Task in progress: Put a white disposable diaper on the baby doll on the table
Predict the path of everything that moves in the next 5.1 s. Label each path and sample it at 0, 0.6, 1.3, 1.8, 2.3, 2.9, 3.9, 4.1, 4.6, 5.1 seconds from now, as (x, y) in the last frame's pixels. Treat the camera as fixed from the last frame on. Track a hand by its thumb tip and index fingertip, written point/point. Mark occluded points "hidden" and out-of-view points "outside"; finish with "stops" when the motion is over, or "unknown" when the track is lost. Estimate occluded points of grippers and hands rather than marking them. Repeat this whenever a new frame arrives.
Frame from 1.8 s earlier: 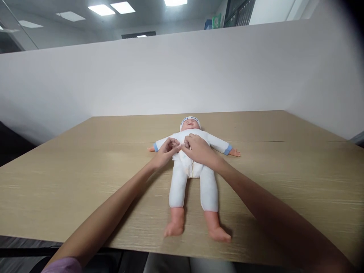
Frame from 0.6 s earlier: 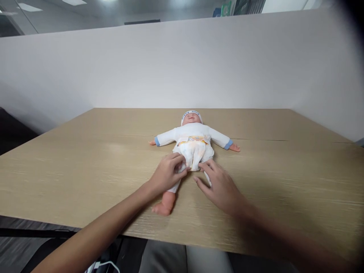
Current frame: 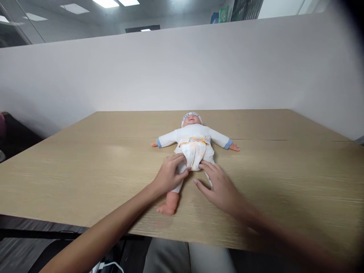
left hand: (189, 169)/(187, 169) (189, 169)/(187, 167) (190, 165)/(182, 162) (191, 165)/(188, 163) (187, 158)/(188, 161) (187, 158)/(187, 160) (172, 150)/(176, 149) (168, 150)/(173, 158) (175, 143)/(170, 131) (174, 142)/(171, 138)
right hand: (197, 179)/(196, 167) (199, 173)/(199, 168) (203, 167)/(209, 162) (203, 167)/(204, 167) (203, 165)/(205, 165) (201, 168)/(209, 174) (214, 157)/(212, 151) (215, 156)/(213, 153) (213, 142)/(215, 133) (213, 140)/(213, 138)

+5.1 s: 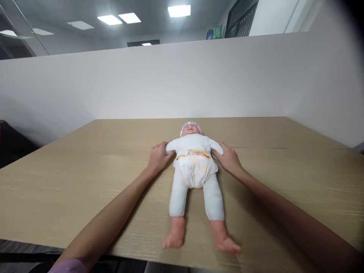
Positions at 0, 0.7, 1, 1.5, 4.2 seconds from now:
baby doll in white outfit: (194, 159) outside outside outside outside
white disposable diaper: (195, 168) hidden hidden hidden outside
left hand: (174, 151)/(170, 146) outside outside outside unknown
right hand: (212, 149)/(213, 147) outside outside outside outside

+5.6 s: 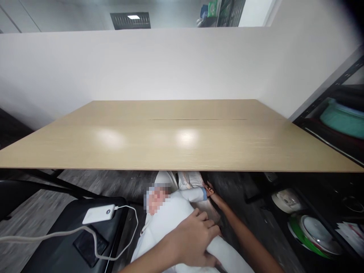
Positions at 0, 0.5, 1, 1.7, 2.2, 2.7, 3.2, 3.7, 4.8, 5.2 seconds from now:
baby doll in white outfit: (181, 231) (181, 232) (181, 233) (182, 233) (174, 233) (189, 237) (193, 185) (191, 164) (183, 117) (183, 117)
left hand: (220, 270)/(216, 240) outside/(214, 246) (220, 272)/(215, 245) (220, 269)/(215, 242) outside/(212, 249) (153, 229)/(146, 197) (168, 167)/(166, 154) (161, 157)/(157, 150) (161, 118)/(158, 114) (158, 119)/(157, 114)

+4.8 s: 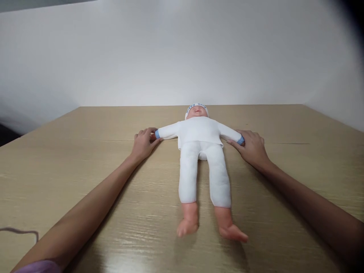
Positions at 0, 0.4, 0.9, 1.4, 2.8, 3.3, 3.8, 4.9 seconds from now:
left hand: (161, 138)/(157, 131) (157, 141)/(156, 132) (156, 139)/(155, 132) (155, 152)/(152, 141) unknown
right hand: (230, 140)/(233, 133) (237, 142)/(237, 129) (236, 140)/(236, 127) (242, 150)/(245, 136) unknown

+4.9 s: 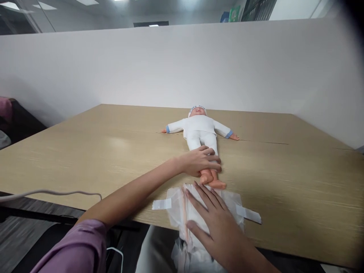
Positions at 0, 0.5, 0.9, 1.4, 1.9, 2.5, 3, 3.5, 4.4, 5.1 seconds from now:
baby doll in white outfit: (200, 132) (197, 124) (196, 124) (198, 126) (199, 131) (197, 133) (197, 143) stops
white disposable diaper: (200, 231) (202, 204) (200, 183) (198, 159) (198, 160) (198, 160) (197, 159) (200, 150) (196, 148) (195, 155)
left hand: (206, 171)/(217, 171) (217, 134)/(229, 124) (214, 125)/(224, 115) (214, 135)/(224, 124) (193, 158)/(202, 147) (174, 166)/(191, 157) (187, 174)/(192, 158) (192, 145)/(190, 146) (188, 128)/(185, 132) (217, 146)/(212, 139)
right hand: (191, 221)/(186, 191) (189, 176)/(183, 163) unknown

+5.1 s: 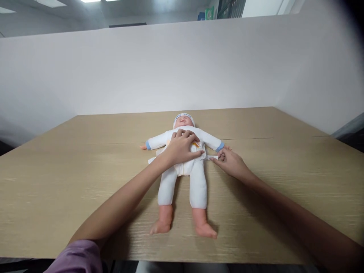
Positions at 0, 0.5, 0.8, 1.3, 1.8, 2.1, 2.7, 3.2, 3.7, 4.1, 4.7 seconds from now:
left hand: (204, 153)/(199, 144) (203, 153)/(198, 143) (200, 155)/(198, 141) (189, 152)/(190, 137) (197, 155)/(196, 140) (201, 156)/(195, 142) (199, 156)/(196, 140) (160, 156)/(158, 154) (153, 151)/(150, 157) (171, 137)/(169, 148) (170, 146)/(166, 145)
right hand: (212, 158)/(219, 158) (199, 142)/(206, 149) (196, 146)/(196, 145) (200, 150)/(196, 143) (192, 141)/(199, 148) (210, 140)/(214, 147) (195, 152)/(192, 145) (197, 157)/(190, 145) (167, 149)/(174, 147) (169, 144)/(178, 147) (180, 141)/(182, 141)

